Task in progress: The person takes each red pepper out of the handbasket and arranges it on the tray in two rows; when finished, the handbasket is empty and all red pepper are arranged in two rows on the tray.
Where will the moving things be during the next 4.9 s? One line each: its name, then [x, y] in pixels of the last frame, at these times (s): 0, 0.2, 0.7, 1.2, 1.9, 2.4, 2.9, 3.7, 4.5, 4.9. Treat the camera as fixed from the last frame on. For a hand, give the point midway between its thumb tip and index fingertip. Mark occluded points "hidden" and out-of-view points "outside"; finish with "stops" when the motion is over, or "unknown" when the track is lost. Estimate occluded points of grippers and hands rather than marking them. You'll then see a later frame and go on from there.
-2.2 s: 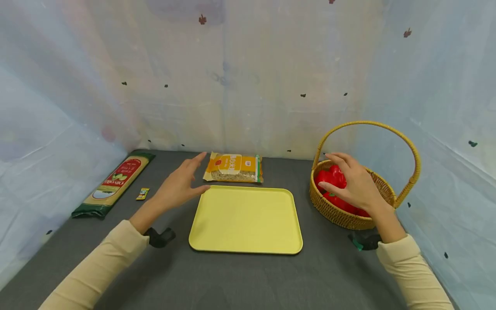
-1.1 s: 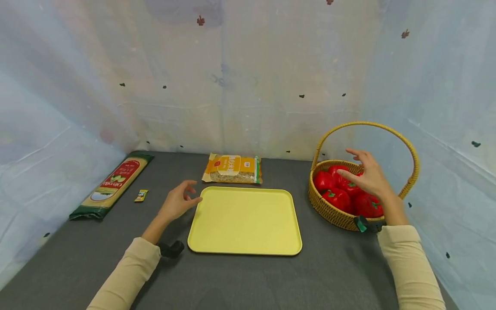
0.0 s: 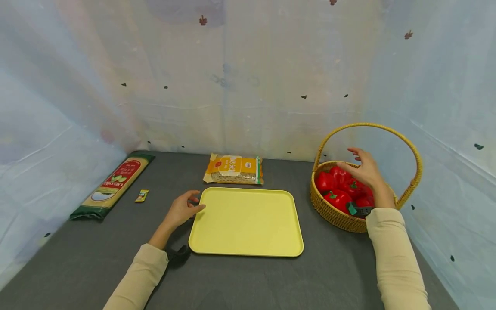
red bell pepper: [339, 176] [339, 176] [339, 176] [339, 176] [339, 176] [339, 176] [341, 176] [341, 174] [348, 163] [347, 161]
right hand: [342, 156] [343, 156] [344, 156] [343, 162] [342, 169] [343, 172] [345, 173] [345, 171] [355, 159] [355, 156]

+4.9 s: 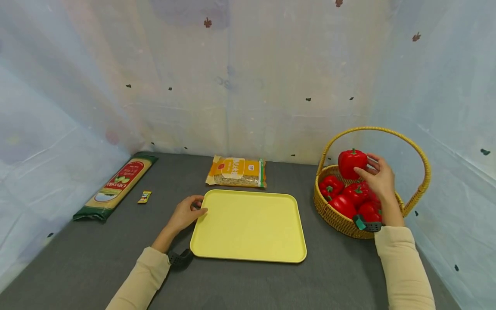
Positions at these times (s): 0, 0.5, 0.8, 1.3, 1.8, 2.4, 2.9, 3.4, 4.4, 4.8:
red bell pepper: [353, 164] [335, 167] [311, 169] [275, 170] [249, 175] [231, 183] [224, 189] [222, 191] stops
right hand: [361, 160] [343, 165] [319, 168] [282, 169] [254, 174] [236, 182] [228, 188] [226, 191] [224, 191] [222, 190]

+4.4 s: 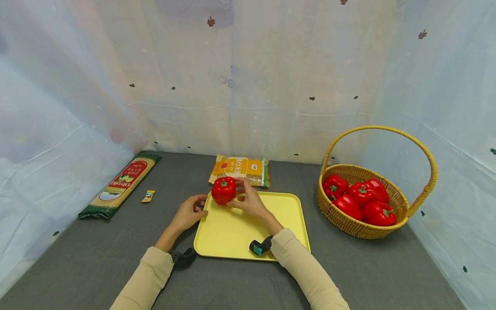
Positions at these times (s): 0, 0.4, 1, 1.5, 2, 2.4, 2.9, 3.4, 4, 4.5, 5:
right hand: [227, 191] [225, 190] [226, 188] [228, 188] [238, 192] [257, 192] [300, 177] [346, 162] [373, 155] [375, 161] [373, 167]

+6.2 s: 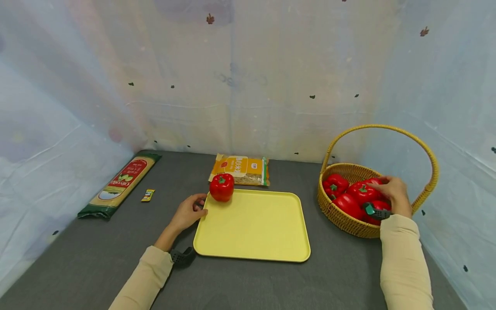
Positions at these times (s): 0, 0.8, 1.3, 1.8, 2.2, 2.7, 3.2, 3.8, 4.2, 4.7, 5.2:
red bell pepper: [376, 188] [377, 185] [377, 176] [376, 163] [366, 163] [335, 165] [296, 171] [263, 183] [257, 189] stops
right hand: [375, 181] [373, 178] [380, 168] [380, 155] [369, 154] [333, 158] [292, 167] [258, 178] [252, 185] stops

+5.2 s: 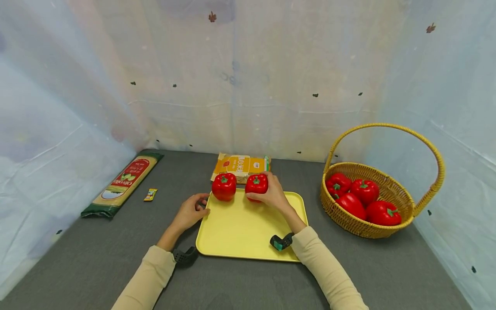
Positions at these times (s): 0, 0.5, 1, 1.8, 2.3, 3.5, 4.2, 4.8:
right hand: [252, 183] [256, 179] [269, 180] [323, 172] [351, 165] [366, 168] [357, 185] [362, 176]

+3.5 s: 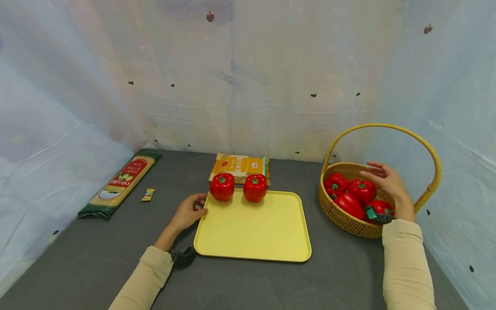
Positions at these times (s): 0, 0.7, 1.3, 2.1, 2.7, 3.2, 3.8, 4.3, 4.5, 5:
red bell pepper: [362, 190] [362, 190] [366, 183] [339, 174] [305, 181] [293, 188] stops
right hand: [364, 168] [355, 185] [360, 176] [335, 167] [303, 176] [291, 184] stops

